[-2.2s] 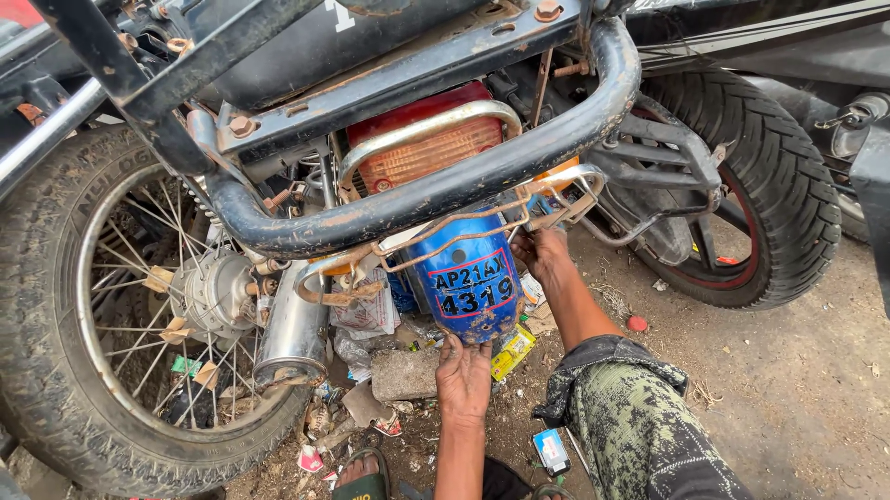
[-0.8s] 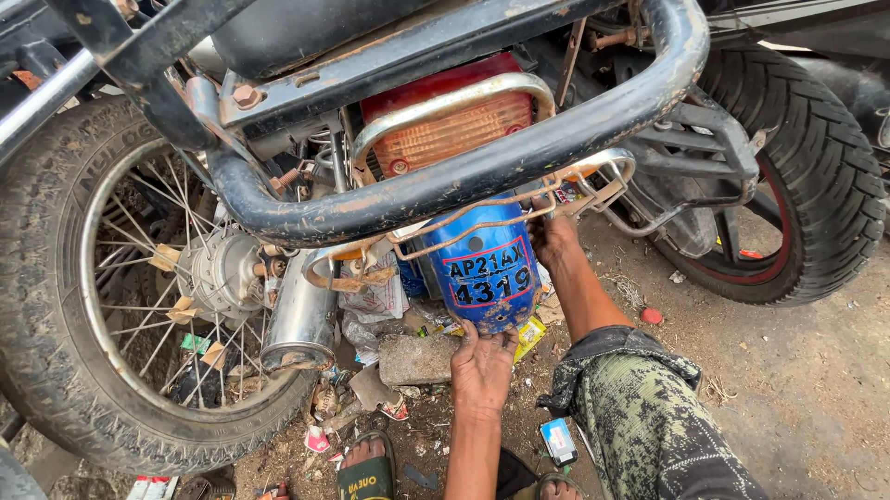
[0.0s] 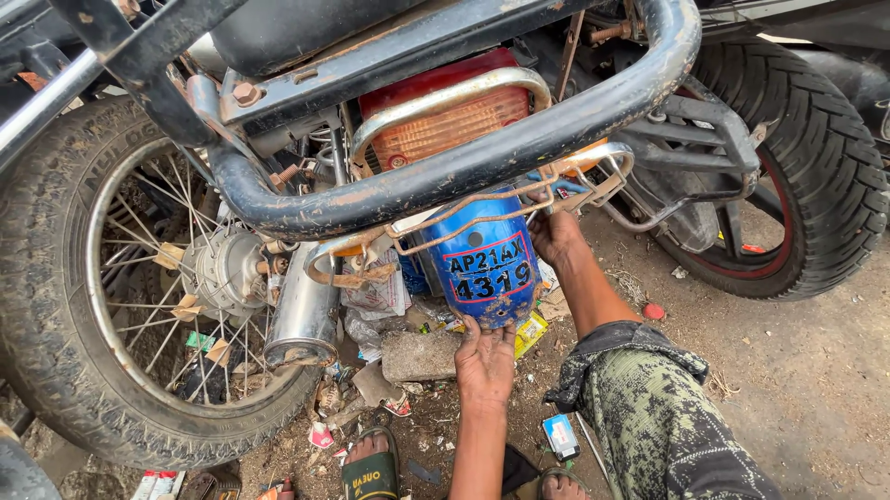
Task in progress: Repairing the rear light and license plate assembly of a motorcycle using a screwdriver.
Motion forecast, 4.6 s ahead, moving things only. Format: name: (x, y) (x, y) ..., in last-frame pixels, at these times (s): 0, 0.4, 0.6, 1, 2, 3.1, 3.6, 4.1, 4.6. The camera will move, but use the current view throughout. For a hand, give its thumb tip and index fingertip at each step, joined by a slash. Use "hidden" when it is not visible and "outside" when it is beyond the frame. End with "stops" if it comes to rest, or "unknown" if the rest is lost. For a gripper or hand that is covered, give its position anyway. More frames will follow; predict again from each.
blue-handled screwdriver: (542, 201) (543, 201) (544, 199) (544, 198) (548, 198) (562, 200) (551, 193) stops
right hand: (544, 190)/(530, 196) (544, 185)/(535, 195) (547, 186)/(536, 191) (546, 184)/(537, 189) (540, 194)/(525, 197) (524, 220)/(512, 218) (523, 211)/(511, 216) (520, 214)/(507, 210) (524, 207)/(522, 209)

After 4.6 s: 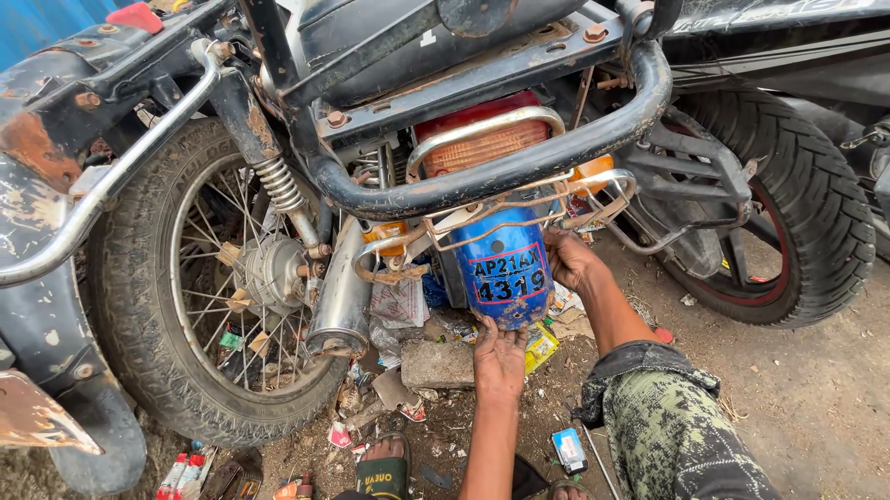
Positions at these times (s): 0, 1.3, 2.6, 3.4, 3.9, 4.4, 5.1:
right hand: (538, 232)/(537, 234) (559, 221)/(550, 221) (572, 213)/(561, 212) (589, 210)/(581, 212) (582, 202)/(574, 216) (576, 199)/(572, 202) (568, 202)/(564, 210)

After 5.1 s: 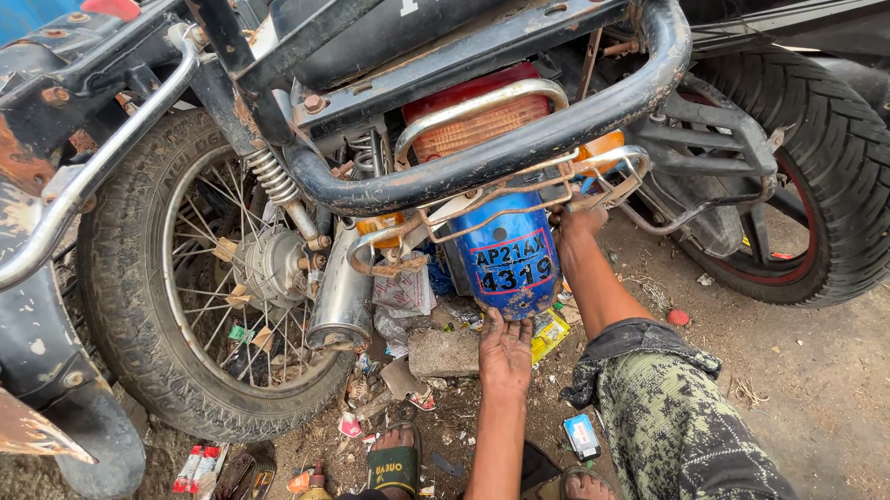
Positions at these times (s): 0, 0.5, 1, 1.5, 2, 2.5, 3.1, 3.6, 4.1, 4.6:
right hand: (577, 184)/(573, 192) (578, 187)/(561, 188) (568, 177)/(556, 183) (572, 179)/(562, 184) (573, 185)/(565, 183) (565, 173)/(559, 181) (562, 176)/(554, 182) (569, 176)/(560, 182) (573, 178)/(567, 183) (575, 176)/(567, 190)

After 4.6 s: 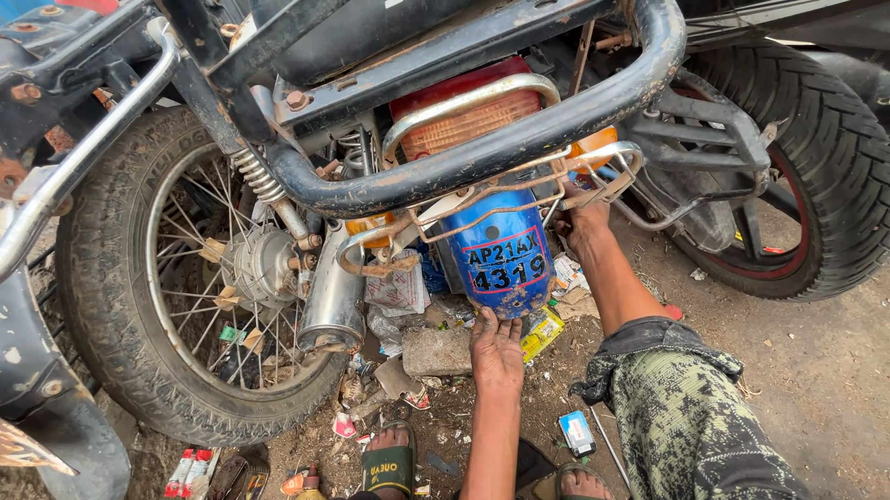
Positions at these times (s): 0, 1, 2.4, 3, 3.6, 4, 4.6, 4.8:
right hand: (567, 174)/(559, 189) (558, 174)/(551, 186) (554, 176)/(558, 185) (552, 176)/(550, 186) (544, 180)/(551, 191) (546, 179)/(540, 195) (542, 180)/(542, 191) (550, 181)/(540, 193)

